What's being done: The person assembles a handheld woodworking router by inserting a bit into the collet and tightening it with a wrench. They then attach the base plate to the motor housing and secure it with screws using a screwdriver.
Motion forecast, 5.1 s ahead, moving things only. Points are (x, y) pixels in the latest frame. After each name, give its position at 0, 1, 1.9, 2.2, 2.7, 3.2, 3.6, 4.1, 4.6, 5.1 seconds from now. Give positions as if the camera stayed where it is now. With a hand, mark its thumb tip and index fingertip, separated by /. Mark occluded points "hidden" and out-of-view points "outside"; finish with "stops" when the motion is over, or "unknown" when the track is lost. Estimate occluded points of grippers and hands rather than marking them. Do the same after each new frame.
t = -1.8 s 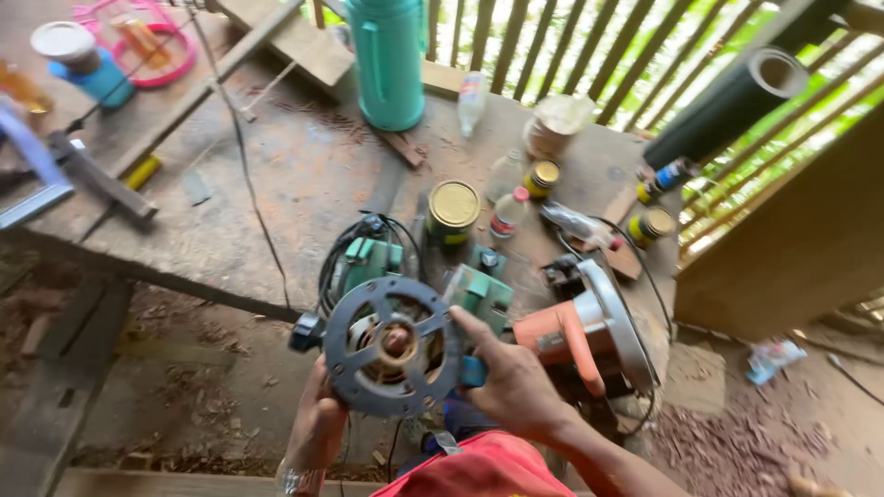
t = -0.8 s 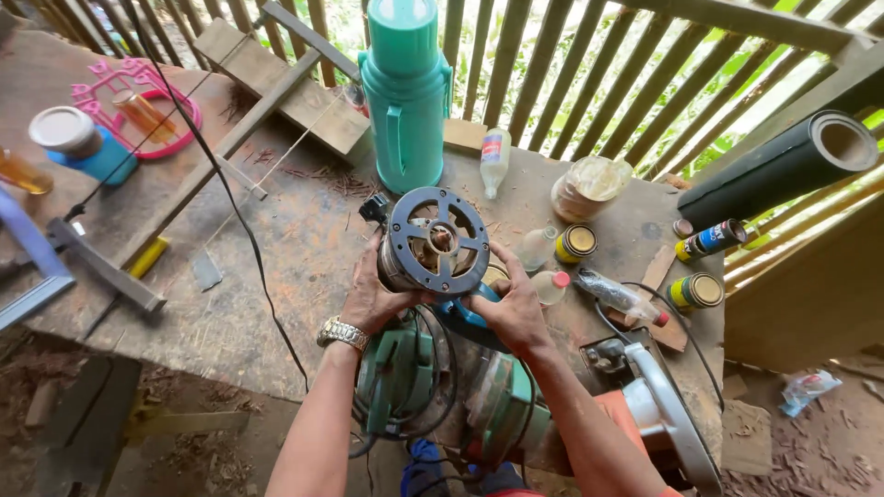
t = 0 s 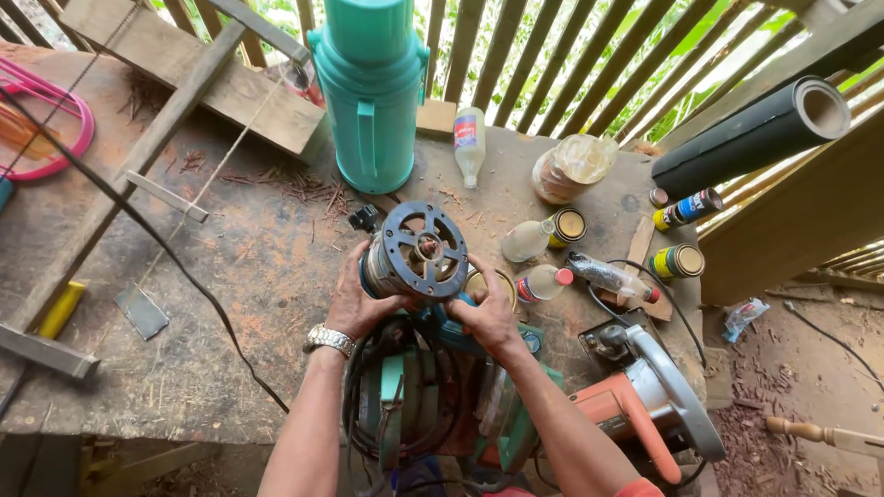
blue handheld router with round black base: (417, 258) (433, 240) (433, 234) (442, 237) (451, 245) (447, 253) stops
red-capped bottle of brown oil: (610, 277) (610, 277) (610, 277) (598, 269) (666, 257) (566, 218) (523, 218) (490, 222) stops
left hand: (409, 303)/(364, 239) (434, 254)/(394, 236) (442, 262)/(399, 224) (454, 270)/(411, 228) (472, 281)/(431, 239) (470, 286)/(429, 247) (469, 284)/(421, 237) stops
right hand: (452, 307)/(466, 256) (450, 300)/(468, 249) (607, 267)/(595, 272) (606, 254)/(589, 261) (655, 249)/(663, 253) (570, 244)/(570, 201) (529, 243)/(517, 206) (505, 241)/(479, 202) (504, 235)/(471, 201) (512, 228)/(473, 202)

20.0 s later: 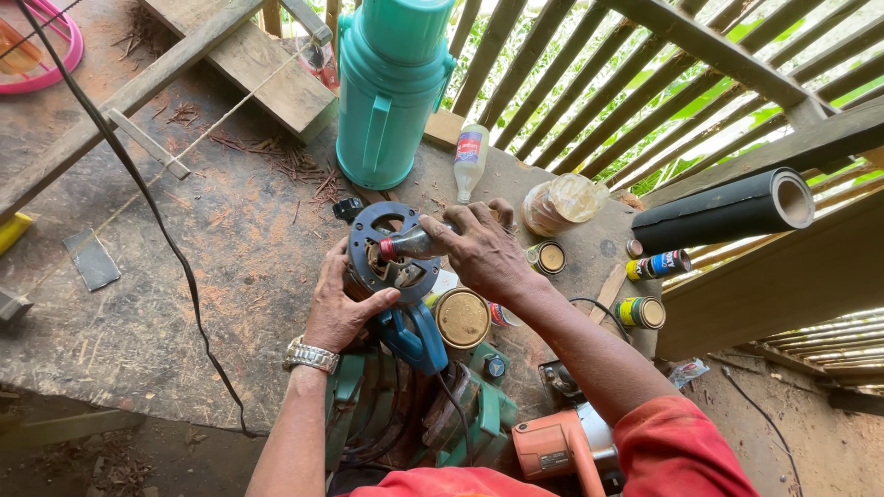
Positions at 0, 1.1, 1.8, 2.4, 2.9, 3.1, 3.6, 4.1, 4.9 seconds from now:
blue handheld router with round black base: (391, 258) (350, 261) (359, 273) (370, 285) (366, 287) (369, 290) (374, 297) (376, 290) (371, 282)
red-capped bottle of brown oil: (424, 243) (472, 229) (481, 240) stops
left hand: (396, 297)/(365, 253) (329, 285)/(318, 259) (333, 297)/(312, 273) (363, 282)/(357, 267) (373, 278)/(349, 269) (375, 284)/(348, 269) (374, 297)/(369, 271) (369, 294)/(367, 279) (363, 288)/(369, 269)
right hand: (456, 252)/(421, 220) (460, 244)/(468, 225) (467, 257)/(476, 233) (549, 339)/(564, 309) (554, 377)/(561, 352) (558, 379)/(564, 358) (560, 387)/(565, 368) (564, 383)/(569, 364) (558, 379)/(563, 360)

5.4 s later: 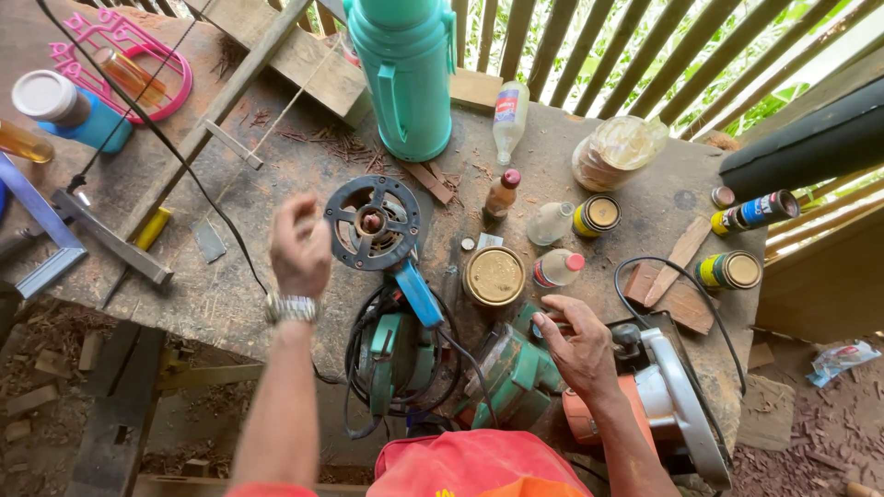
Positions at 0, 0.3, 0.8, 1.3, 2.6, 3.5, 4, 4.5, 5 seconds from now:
blue handheld router with round black base: (373, 228) (373, 228) (369, 217) (371, 221) (354, 228) (360, 230) (352, 231) stops
left hand: (314, 219)/(311, 199) (346, 262)/(344, 259) (365, 251)/(358, 225) (383, 240)/(368, 214) (340, 247)/(318, 227) (346, 251)/(326, 230) stops
right hand: (539, 319)/(546, 298) (495, 302)/(500, 281) (362, 211)/(378, 206) (364, 215)/(384, 212) (361, 225)/(373, 216) (372, 230)/(374, 218) (363, 233)/(355, 224) (362, 233)/(364, 221) (365, 231)/(356, 224)

